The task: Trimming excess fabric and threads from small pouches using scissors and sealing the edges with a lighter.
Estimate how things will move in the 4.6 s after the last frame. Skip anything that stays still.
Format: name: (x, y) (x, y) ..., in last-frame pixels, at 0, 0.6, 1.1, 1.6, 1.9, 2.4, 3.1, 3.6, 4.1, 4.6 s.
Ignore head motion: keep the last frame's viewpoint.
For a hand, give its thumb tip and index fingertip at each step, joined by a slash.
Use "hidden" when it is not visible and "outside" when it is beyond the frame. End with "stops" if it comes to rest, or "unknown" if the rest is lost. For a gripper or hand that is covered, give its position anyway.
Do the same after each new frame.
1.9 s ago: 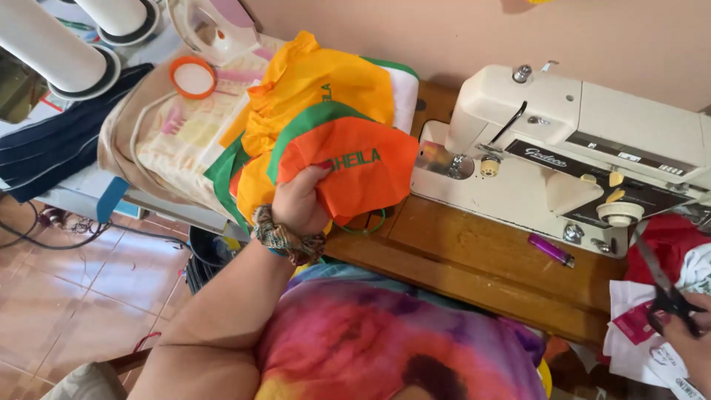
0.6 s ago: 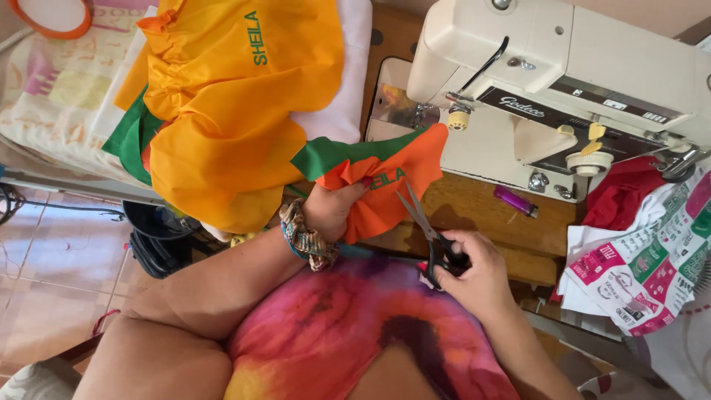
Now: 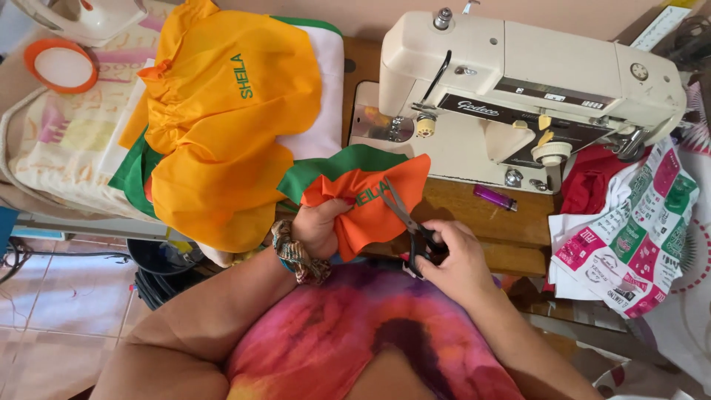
black-handled scissors: (412, 228) (414, 220) (424, 227) (410, 233) (414, 245) (412, 247) (408, 245) (472, 226) (441, 201) (436, 256)
left hand: (359, 204)/(354, 182) (360, 213)/(361, 190) (351, 206)/(348, 187) (363, 212)/(358, 192) (354, 198)/(348, 183) (356, 198)/(348, 184) (374, 206)/(366, 192) (371, 199)/(358, 186) (316, 209)/(364, 197) (368, 200)/(367, 201)
right hand: (416, 258)/(425, 224) (418, 246)/(427, 217) (429, 252)/(436, 216) (420, 256)/(421, 226) (427, 278)/(410, 255) (425, 277)/(406, 259) (416, 277)/(404, 254) (419, 250)/(435, 223) (396, 224)/(416, 202) (434, 261)/(412, 229)

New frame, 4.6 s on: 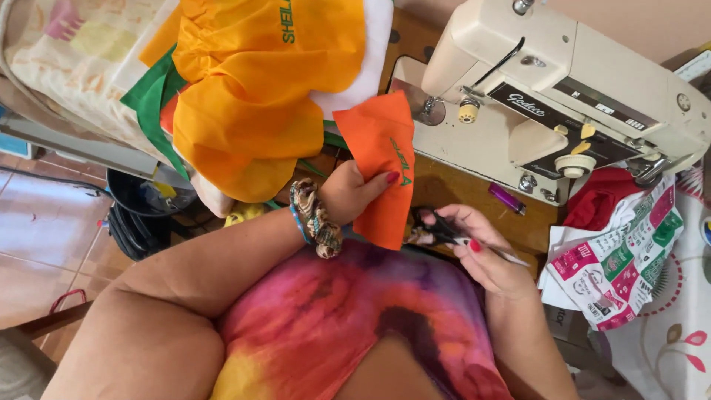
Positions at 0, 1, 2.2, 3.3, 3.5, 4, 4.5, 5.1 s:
black-handled scissors: (460, 239) (447, 228) (441, 208) (433, 207) (439, 206) (442, 209) (445, 210) (452, 207)
left hand: (400, 173)/(395, 175) (396, 175)/(388, 175) (391, 178)/(364, 193) (390, 183)/(379, 184) (389, 182)/(379, 180) (387, 182)/(376, 188) (389, 178)/(357, 196) (390, 179)/(361, 192)
right hand: (460, 243)/(437, 210) (440, 207)/(427, 201) (412, 195)/(405, 187) stops

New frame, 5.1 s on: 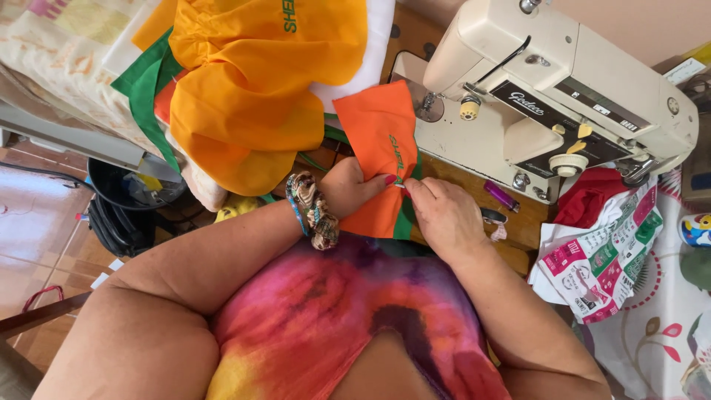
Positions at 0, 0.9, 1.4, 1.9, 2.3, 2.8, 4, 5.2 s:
black-handled scissors: (453, 206) (439, 207) (446, 207) (448, 207) (450, 202) (440, 204) (435, 203) (445, 193)
left hand: (390, 176)/(361, 189) (402, 181)/(395, 179) (387, 187)/(361, 191) (388, 183)/(357, 186) (392, 179)/(368, 184) (384, 178)/(360, 184) (388, 183)/(360, 188) (401, 179)/(388, 187)
right hand: (413, 194)/(411, 184) (413, 195)/(416, 191) (410, 195)/(414, 192) (411, 194)/(410, 186) (410, 192)/(408, 180) (409, 189)/(414, 185) (404, 189)/(405, 180) (420, 178)/(426, 179)

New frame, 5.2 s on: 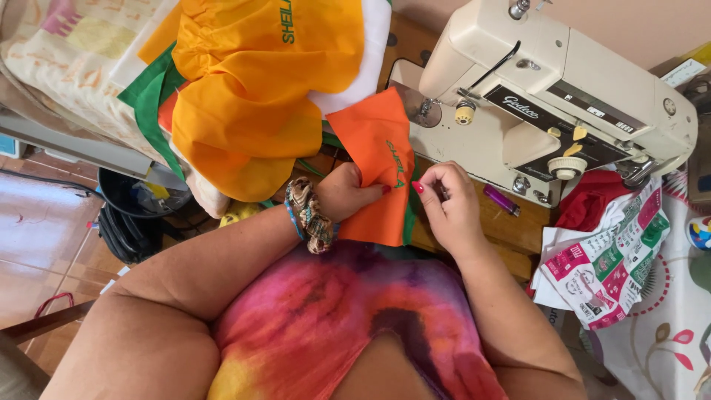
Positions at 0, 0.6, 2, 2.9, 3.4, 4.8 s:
orange fabric pouch with green trim: (380, 161) (380, 160) (395, 152) stops
black-handled scissors: (442, 197) (451, 226) (427, 234) stops
left hand: (399, 184)/(386, 192) (395, 184)/(393, 186) (405, 174)/(408, 170) (413, 171)/(411, 156) (402, 177)/(399, 163) (403, 178)/(403, 162)
right hand: (417, 182)/(422, 183) (441, 179)/(450, 180) (418, 198)/(407, 185) (420, 197)/(408, 186) (418, 193)/(407, 187) (421, 189)/(412, 200)

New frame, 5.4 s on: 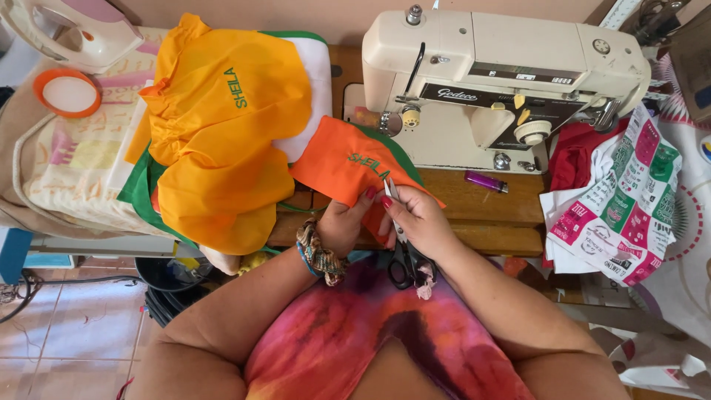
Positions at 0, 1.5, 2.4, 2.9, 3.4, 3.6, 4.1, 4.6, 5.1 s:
orange fabric pouch with green trim: (359, 172) (359, 172) (352, 180) (414, 217) (402, 205) (386, 208) stops
black-handled scissors: (401, 236) (400, 235) (414, 230) (473, 247) (473, 214) (459, 203) (432, 212) stops
left hand: (371, 190)/(374, 180) (380, 191)/(379, 188) (374, 198)/(382, 209) (391, 228)/(406, 171) (405, 217)/(404, 207) (396, 205)/(392, 203) (397, 201)/(391, 205) (393, 197)/(388, 207) (392, 197)/(388, 207)
right hand: (383, 202)/(379, 214) (382, 201)/(378, 214) (396, 222)/(387, 198) (433, 196)/(422, 185) (439, 180)/(443, 168) (429, 196)/(429, 184) (406, 205)/(402, 196) stops

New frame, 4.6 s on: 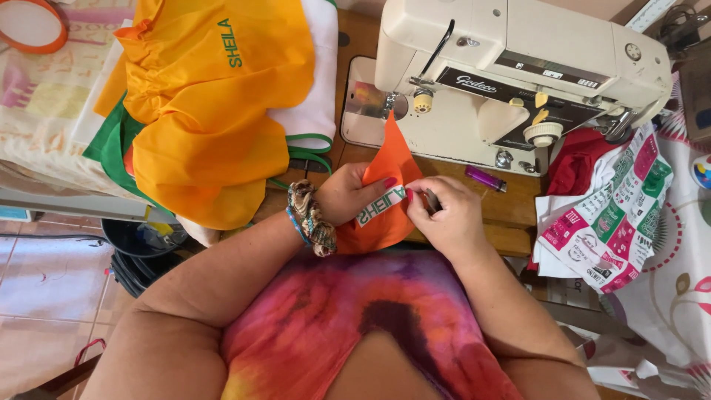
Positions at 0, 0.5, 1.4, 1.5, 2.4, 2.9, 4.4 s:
orange fabric pouch with green trim: (384, 194) (386, 194) (386, 196) (386, 194) (376, 180) (356, 177) (366, 194)
black-handled scissors: (433, 203) (435, 201) (420, 213) (423, 217) (432, 210) (372, 289) (417, 181)
left hand: (396, 182)/(389, 192) (395, 182)/(388, 192) (391, 182)/(386, 191) (389, 179)/(386, 188) (387, 165)/(383, 178) (359, 146)/(358, 173) (367, 147)/(369, 175)
right hand: (412, 192)/(409, 184) (413, 193)/(409, 182) (409, 198)/(405, 195) (407, 200)/(403, 197) (403, 195)/(406, 189) (396, 287)/(374, 281) (434, 201)/(434, 168)

